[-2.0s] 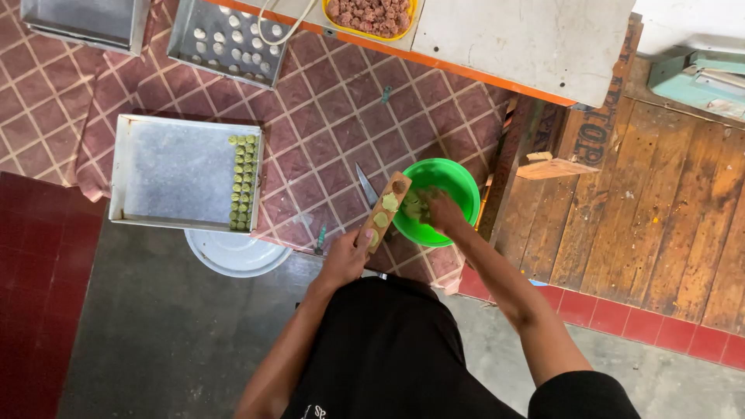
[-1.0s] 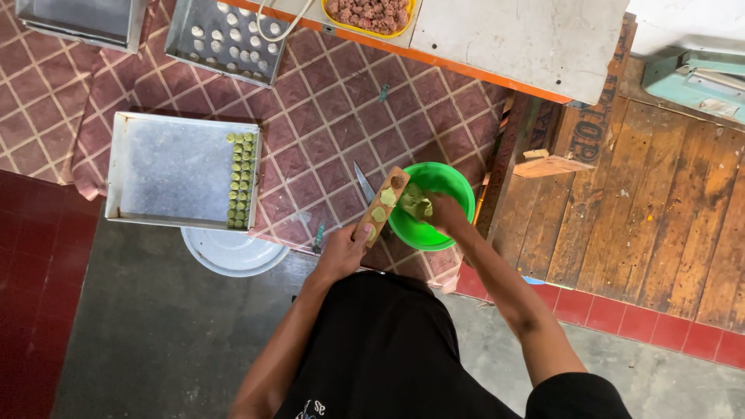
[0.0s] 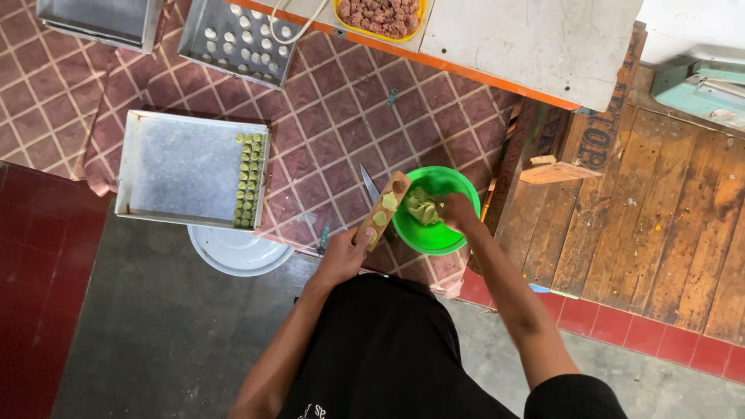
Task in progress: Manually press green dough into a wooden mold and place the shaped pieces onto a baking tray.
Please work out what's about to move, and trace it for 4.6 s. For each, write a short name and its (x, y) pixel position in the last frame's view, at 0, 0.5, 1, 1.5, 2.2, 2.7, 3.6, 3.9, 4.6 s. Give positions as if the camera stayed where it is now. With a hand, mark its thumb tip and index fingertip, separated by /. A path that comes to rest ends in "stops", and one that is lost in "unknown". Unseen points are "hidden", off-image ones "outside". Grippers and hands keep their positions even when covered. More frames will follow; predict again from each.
wooden mold: (383, 211) (382, 209) (382, 210) (383, 210) (385, 213) (384, 212) (387, 214) (392, 215) (398, 218)
left hand: (371, 229)/(370, 241) (370, 228)/(369, 243) (370, 228)/(368, 243) (371, 228)/(367, 243) (371, 231)/(366, 244) (370, 230)/(366, 247) (374, 231)/(370, 243) (379, 230)/(371, 245) (396, 239)/(375, 252)
right hand: (436, 208)/(428, 197) (429, 199)/(441, 191) (431, 198)/(442, 206) (428, 198)/(443, 199) (445, 198)/(449, 197) (445, 199)/(446, 195) (447, 192)/(441, 189) (442, 199)/(439, 193) (421, 199)/(423, 192)

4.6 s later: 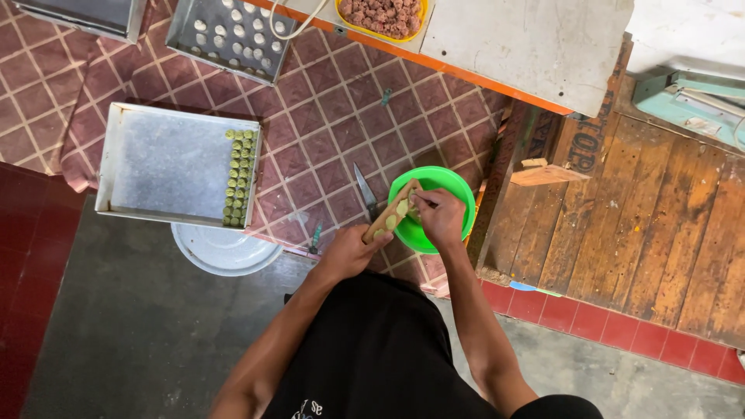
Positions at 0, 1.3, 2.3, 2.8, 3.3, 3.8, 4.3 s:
wooden mold: (392, 214) (398, 220) (397, 221) (394, 223) (389, 225) (358, 221) (342, 221)
left hand: (391, 235)/(369, 248) (387, 242)/(374, 256) (384, 242)/(371, 254) (370, 234)/(370, 258) (364, 238)/(366, 260) (336, 223)/(351, 239) (330, 223)/(334, 249)
right hand: (414, 196)/(417, 190) (420, 197)/(420, 183) (415, 198)/(415, 185) (410, 207)/(415, 182) (414, 199)/(409, 185) (406, 203)/(404, 192) (373, 234)/(380, 219)

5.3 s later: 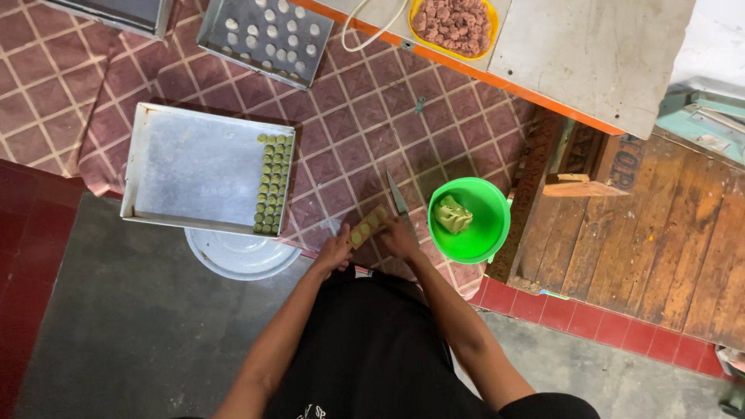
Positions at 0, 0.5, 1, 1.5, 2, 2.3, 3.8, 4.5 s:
wooden mold: (367, 227) (368, 221) (366, 220) (366, 219) (365, 221) (367, 220) (361, 225) (350, 226)
kitchen knife: (399, 203) (407, 206) (362, 232) (356, 233) (359, 232) (362, 231) (383, 213) (399, 211)
left hand: (347, 224)/(353, 246) (356, 237)/(357, 251) (357, 235)/(359, 250) (357, 238)/(360, 249) (358, 238)/(354, 257) (358, 238)/(354, 257) (350, 242)/(351, 254) (331, 246)/(337, 253)
right hand: (383, 236)/(376, 212) (400, 225)/(413, 215) (385, 233)/(384, 241) (375, 244)/(380, 247) (376, 242)/(381, 245) (377, 240)/(381, 237) (383, 222)/(386, 230) (392, 216)/(393, 218)

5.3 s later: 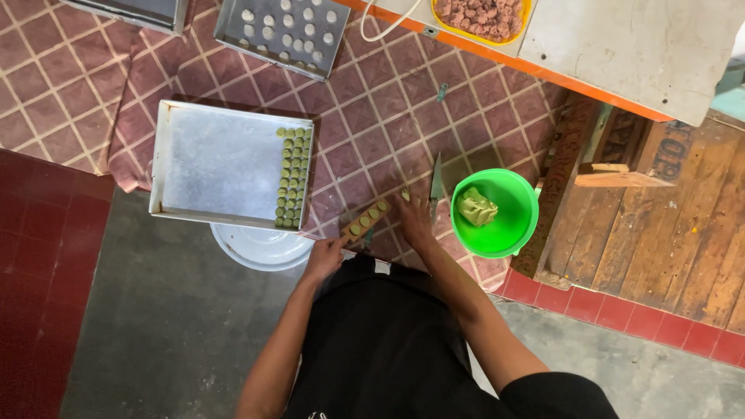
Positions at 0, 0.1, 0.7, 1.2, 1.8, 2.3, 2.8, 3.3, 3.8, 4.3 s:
wooden mold: (364, 221) (362, 221) (362, 220) (370, 217) (373, 214) (387, 210) (429, 160) (423, 176) (422, 186) (412, 181)
green dough scraps: (406, 196) (406, 195) (406, 212) (479, 213) (473, 206) hidden hidden hidden hidden hidden
left hand: (343, 238)/(348, 248) (343, 237)/(349, 245) (342, 236)/(347, 249) (354, 236)/(358, 247) (360, 239)/(367, 250) (375, 222)/(389, 242) (370, 217)/(371, 239) (368, 213)/(370, 236) stops
right hand: (410, 216)/(396, 192) (408, 213)/(397, 193) (398, 210)/(402, 201) (472, 211)/(485, 198) (464, 208)/(474, 200) (391, 207)/(380, 220) (422, 180)/(426, 181) (426, 186)/(427, 192) (423, 193)/(421, 198) (416, 192)/(422, 191)

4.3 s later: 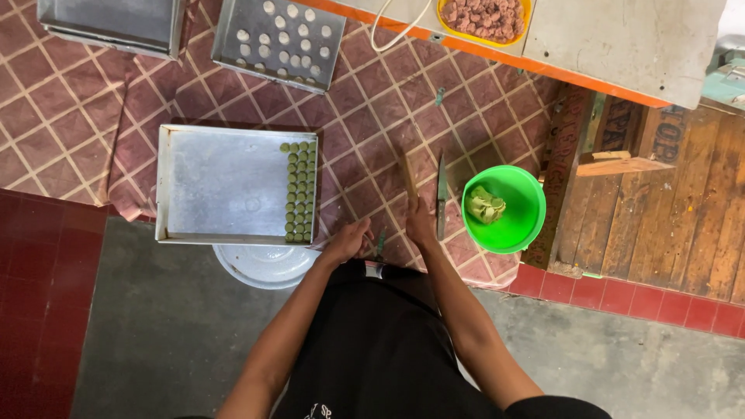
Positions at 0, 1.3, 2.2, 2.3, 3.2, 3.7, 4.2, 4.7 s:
wooden mold: (409, 183) (418, 178) (434, 166) (438, 159) (433, 177) (434, 179) (434, 172) (429, 178)
right hand: (414, 194)/(419, 192) (418, 189)/(426, 186) (431, 181)/(439, 177) (428, 180)/(444, 171) (429, 188)/(432, 184) (429, 195)/(444, 187) (426, 189)/(444, 180) (425, 191)/(435, 187)

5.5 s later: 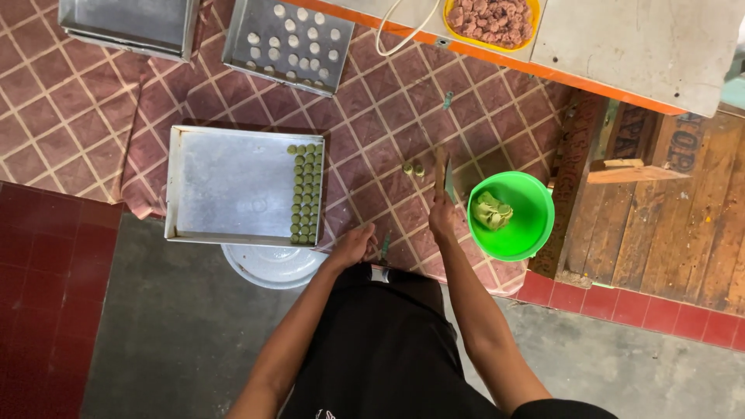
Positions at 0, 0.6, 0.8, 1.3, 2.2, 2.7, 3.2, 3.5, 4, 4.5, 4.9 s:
wooden mold: (440, 177) (439, 173) (441, 171) (438, 198) (437, 195) (439, 187) (442, 196) (435, 197) (427, 190) (426, 191) (434, 196)
left hand: (371, 224)/(374, 244) (371, 225)/(374, 245) (370, 224)/(372, 244) (372, 224)/(374, 245) (371, 225)/(373, 246) (374, 225)/(375, 245) (384, 226)/(381, 244) (416, 231)/(408, 222) (428, 217)/(419, 194) (421, 212)/(417, 200) (409, 200)/(405, 189)
right hand: (442, 189)/(440, 195) (442, 185)/(433, 201) (436, 186)/(443, 190) (435, 209)/(440, 209) (429, 207)/(441, 204) (437, 199)/(447, 195) (447, 206)/(432, 220) (442, 211)/(429, 223) (451, 204)/(420, 220) (447, 205)/(420, 216) (442, 207)/(426, 228)

